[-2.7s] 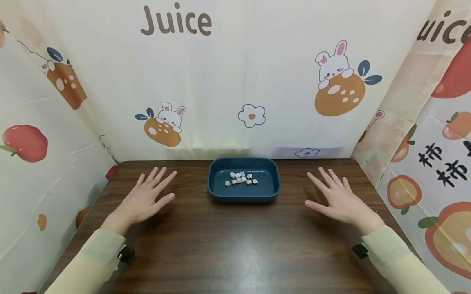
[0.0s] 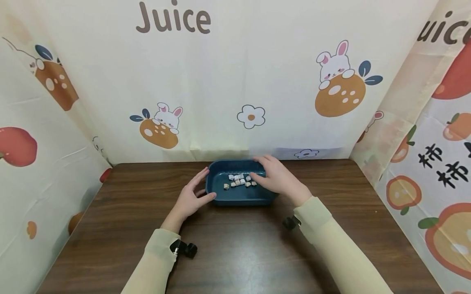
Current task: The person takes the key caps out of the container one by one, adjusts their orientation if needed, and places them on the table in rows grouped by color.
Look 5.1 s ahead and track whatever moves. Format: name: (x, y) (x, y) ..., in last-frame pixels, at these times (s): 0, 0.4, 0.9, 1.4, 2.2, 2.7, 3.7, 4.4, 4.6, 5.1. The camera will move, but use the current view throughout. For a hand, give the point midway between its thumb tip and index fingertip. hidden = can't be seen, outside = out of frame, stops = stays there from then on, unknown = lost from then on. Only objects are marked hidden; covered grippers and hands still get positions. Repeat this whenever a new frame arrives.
white key cap: (231, 177) (231, 177) (231, 177) (231, 177) (231, 177) (232, 176) (230, 169) (235, 183) (237, 190) (225, 212)
right hand: (251, 168) (236, 169) (229, 172) (228, 176) (228, 176) (229, 177) (227, 170) (234, 185) (235, 192) (224, 214)

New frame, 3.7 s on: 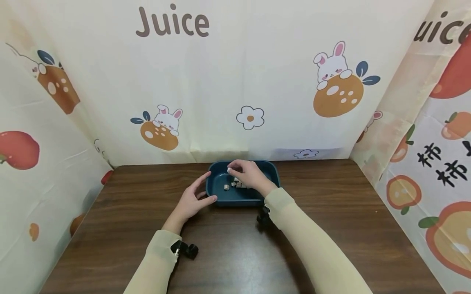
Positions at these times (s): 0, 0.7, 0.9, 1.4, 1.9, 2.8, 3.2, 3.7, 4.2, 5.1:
white key cap: (230, 170) (235, 183) (236, 190) (225, 213) (222, 219) stops
right hand: (227, 171) (234, 185) (235, 192) (224, 214) (220, 221) (217, 220) (218, 220) (218, 221) (223, 219) (239, 177)

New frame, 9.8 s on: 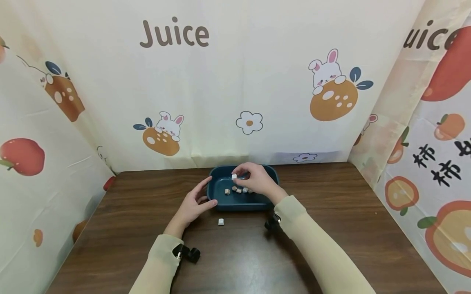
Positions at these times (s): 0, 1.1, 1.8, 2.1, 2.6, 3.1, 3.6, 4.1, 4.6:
white key cap: (234, 176) (236, 188) (230, 213) (229, 219) stops
right hand: (233, 179) (236, 190) (228, 217) (228, 222) stops

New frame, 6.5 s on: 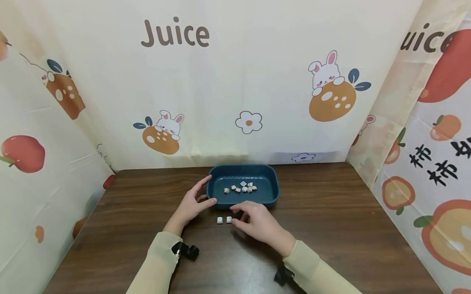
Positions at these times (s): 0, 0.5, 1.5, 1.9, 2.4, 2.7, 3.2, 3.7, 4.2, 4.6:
right hand: (231, 217) (232, 197) (235, 176) (237, 180) (240, 182) (240, 183) (241, 184) (239, 183) stops

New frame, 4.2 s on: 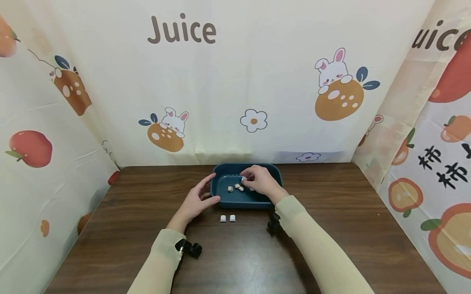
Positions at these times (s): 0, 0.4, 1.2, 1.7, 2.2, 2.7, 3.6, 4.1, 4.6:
white key cap: (244, 179) (243, 178) (242, 173) (242, 172) (248, 181) (250, 190) (248, 206) (243, 214) (242, 218)
right hand: (241, 180) (241, 180) (239, 175) (241, 174) (247, 182) (248, 192) (246, 209) (241, 217) (241, 220)

